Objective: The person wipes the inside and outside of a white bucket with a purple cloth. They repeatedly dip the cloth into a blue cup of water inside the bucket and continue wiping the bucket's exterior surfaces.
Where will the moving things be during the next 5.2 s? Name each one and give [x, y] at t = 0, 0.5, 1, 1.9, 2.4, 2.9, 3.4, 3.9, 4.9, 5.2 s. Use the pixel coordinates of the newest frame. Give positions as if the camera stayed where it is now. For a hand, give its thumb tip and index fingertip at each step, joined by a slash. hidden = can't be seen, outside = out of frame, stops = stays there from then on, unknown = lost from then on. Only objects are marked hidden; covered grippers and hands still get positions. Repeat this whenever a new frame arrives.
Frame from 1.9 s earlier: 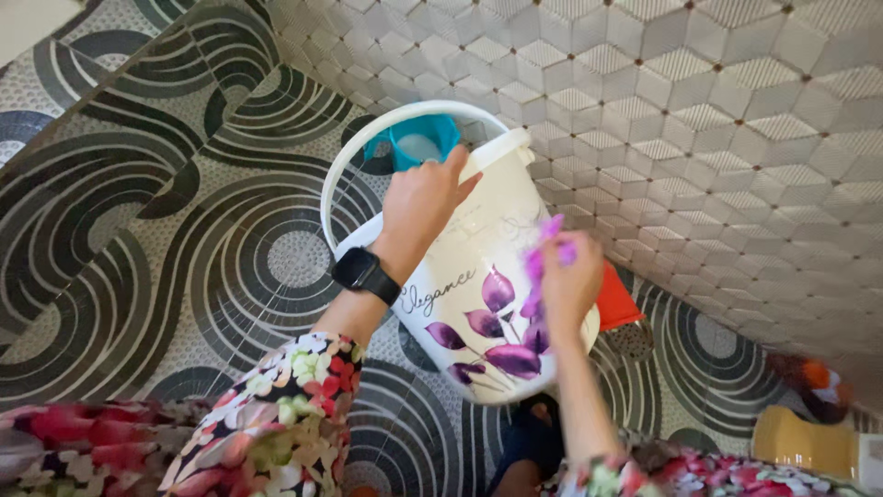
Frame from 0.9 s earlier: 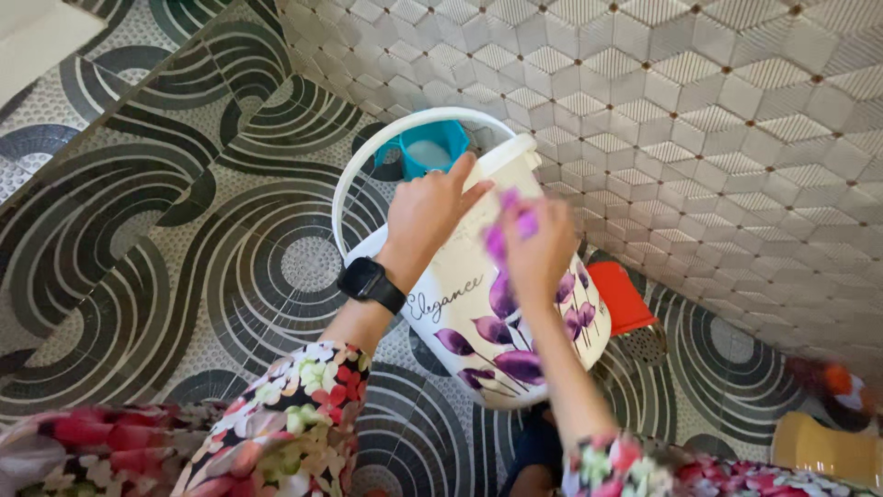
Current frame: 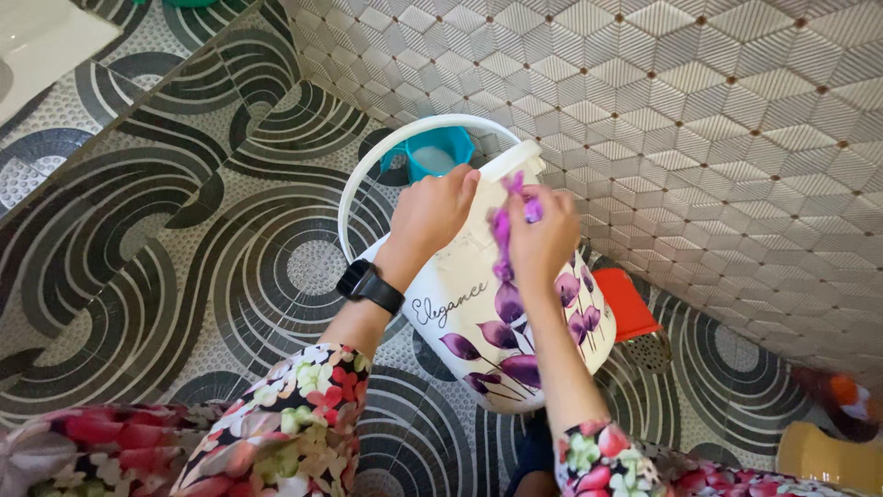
purple cloth: [513, 218] [532, 202] [537, 227] [518, 182] [495, 235] [473, 252] [480, 286] [507, 261] [464, 275] [540, 228]
left hand: [475, 175]/[465, 184] [474, 176]/[465, 184] [471, 178]/[460, 187] [467, 179]/[456, 188] [465, 180]/[454, 189] [463, 182]/[452, 193] [477, 193]/[450, 191] [475, 191]/[450, 190] [456, 214]/[441, 195] [488, 193]/[475, 198]
right hand: [513, 195]/[524, 194] [533, 176]/[539, 173] [535, 206]/[544, 207] [527, 151]/[525, 145] [496, 214]/[504, 215] [481, 225]/[484, 203] [486, 269]/[489, 241] [504, 257]/[509, 233] [466, 261]/[466, 230] [544, 205]/[546, 206]

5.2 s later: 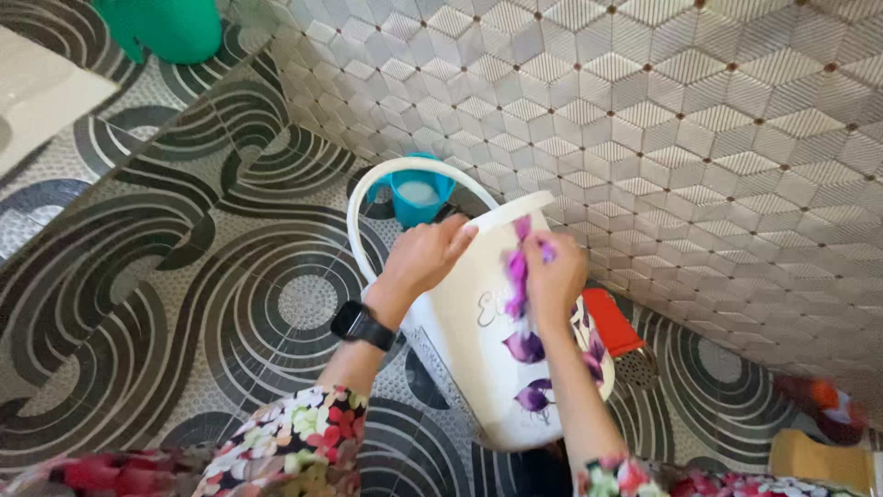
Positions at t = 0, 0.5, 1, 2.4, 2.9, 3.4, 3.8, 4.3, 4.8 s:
purple cloth: [524, 261] [513, 272] [492, 302] [566, 308] [559, 314] [543, 292] [520, 318] [498, 318] [481, 335]
left hand: [472, 229]/[461, 233] [457, 221]/[453, 233] [493, 210]/[476, 235] [489, 250]/[475, 218] [460, 227]/[475, 194] [461, 224]/[483, 195] [466, 220]/[492, 201] stops
right hand: [527, 239]/[529, 240] [507, 250]/[518, 249] [491, 290]/[502, 287] [577, 270]/[578, 261] [565, 288]/[567, 267] [540, 277]/[550, 248] [504, 308]/[512, 270] [490, 304]/[499, 302] [469, 327]/[478, 327]

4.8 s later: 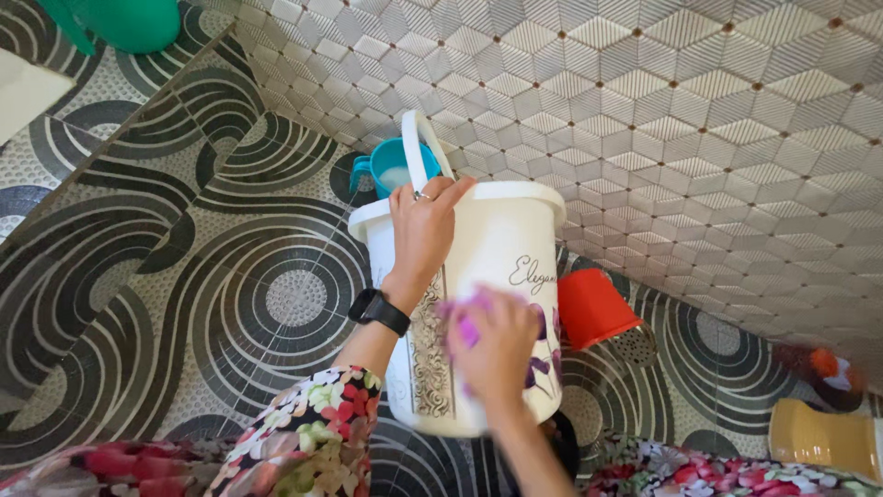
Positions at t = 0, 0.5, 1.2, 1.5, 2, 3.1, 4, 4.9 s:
purple cloth: [469, 323] [466, 298] [544, 216] [502, 213] [499, 212] [509, 242] [489, 249] [481, 239]
left hand: [444, 205]/[469, 182] [448, 207]/[474, 179] [449, 208]/[458, 180] [450, 208]/[460, 179] [462, 214]/[453, 151] [457, 220]/[429, 142] [461, 222]/[438, 144] [450, 190]/[441, 146]
right hand: [457, 316]/[465, 314] [453, 292]/[462, 286] [553, 173]/[554, 175] [503, 196]/[508, 192] [498, 192]/[501, 186] [510, 231]/[532, 193] [485, 226]/[499, 191] [461, 262]/[464, 232]

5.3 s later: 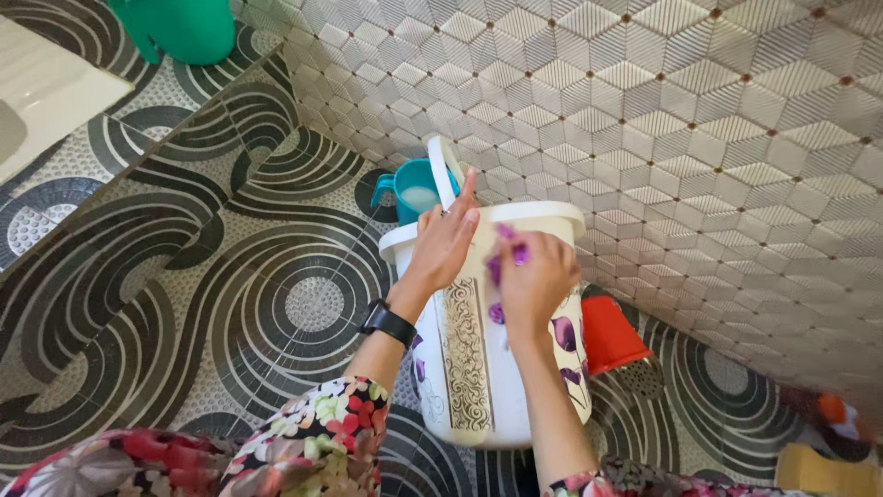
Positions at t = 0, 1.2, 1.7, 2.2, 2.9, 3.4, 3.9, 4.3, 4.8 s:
purple cloth: [505, 264] [492, 280] [495, 300] [509, 322] [491, 303] [518, 329] [499, 338] [511, 332] [520, 299]
left hand: [477, 215]/[469, 173] [471, 214]/[469, 174] [473, 236]/[485, 201] [478, 236]/[486, 202] [476, 220]/[487, 204] [472, 231]/[478, 204] [460, 226]/[470, 208] [451, 225]/[465, 204] [445, 227]/[462, 206]
right hand: [502, 241]/[515, 244] [491, 269]/[491, 233] [503, 294]/[498, 261] [510, 307]/[499, 277] [488, 293]/[483, 263] [519, 314]/[512, 290] [497, 317]/[495, 313] [510, 306]/[511, 305] [520, 290]/[526, 267]

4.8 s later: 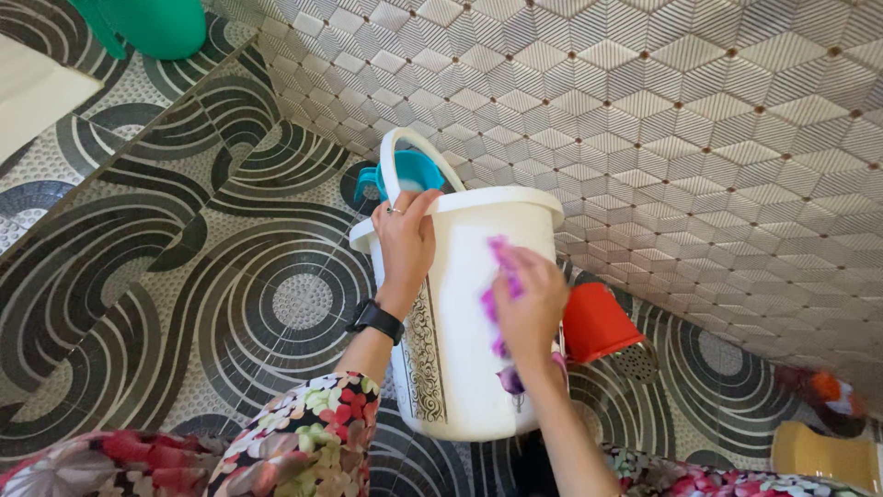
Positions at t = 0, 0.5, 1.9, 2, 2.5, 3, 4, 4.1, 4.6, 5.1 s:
purple cloth: [501, 287] [528, 260] [476, 285] [463, 288] [475, 294] [461, 302] [525, 295] [528, 283] [537, 270] [527, 277]
left hand: [423, 217]/[438, 195] [420, 220]/[434, 196] [451, 213]/[451, 192] stops
right hand: [502, 278]/[506, 255] [541, 232]/[547, 217] [476, 298]/[470, 261] [450, 320]/[440, 299] [462, 317]/[443, 295] [451, 322]/[445, 306] [507, 296]/[530, 275] [510, 285]/[543, 246] [529, 262]/[541, 247] [526, 282]/[547, 231]

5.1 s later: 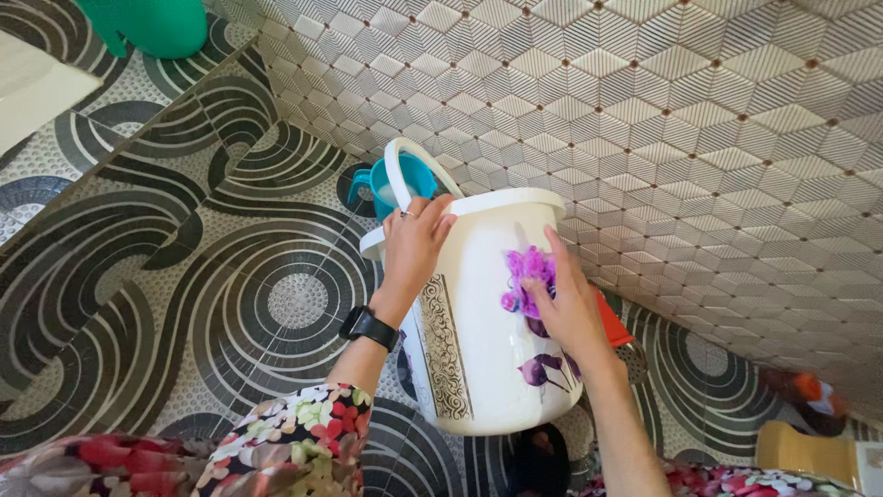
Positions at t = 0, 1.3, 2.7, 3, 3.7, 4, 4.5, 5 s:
purple cloth: [528, 279] [469, 247] [445, 311] [566, 275] [513, 254] [511, 237] [444, 241] [535, 259]
left hand: [452, 218]/[450, 200] [451, 220]/[450, 199] [445, 221]/[445, 201] [441, 228]/[435, 203] [418, 227]/[423, 205] [419, 225]/[425, 203] [418, 227]/[424, 204] [431, 224]/[424, 203]
right hand: [526, 284]/[548, 234] [473, 264]/[476, 248] [453, 336]/[445, 305] [551, 280]/[576, 268] [504, 264]/[525, 240] [510, 241]/[528, 218] [442, 261]/[446, 234] [525, 269]/[544, 251]

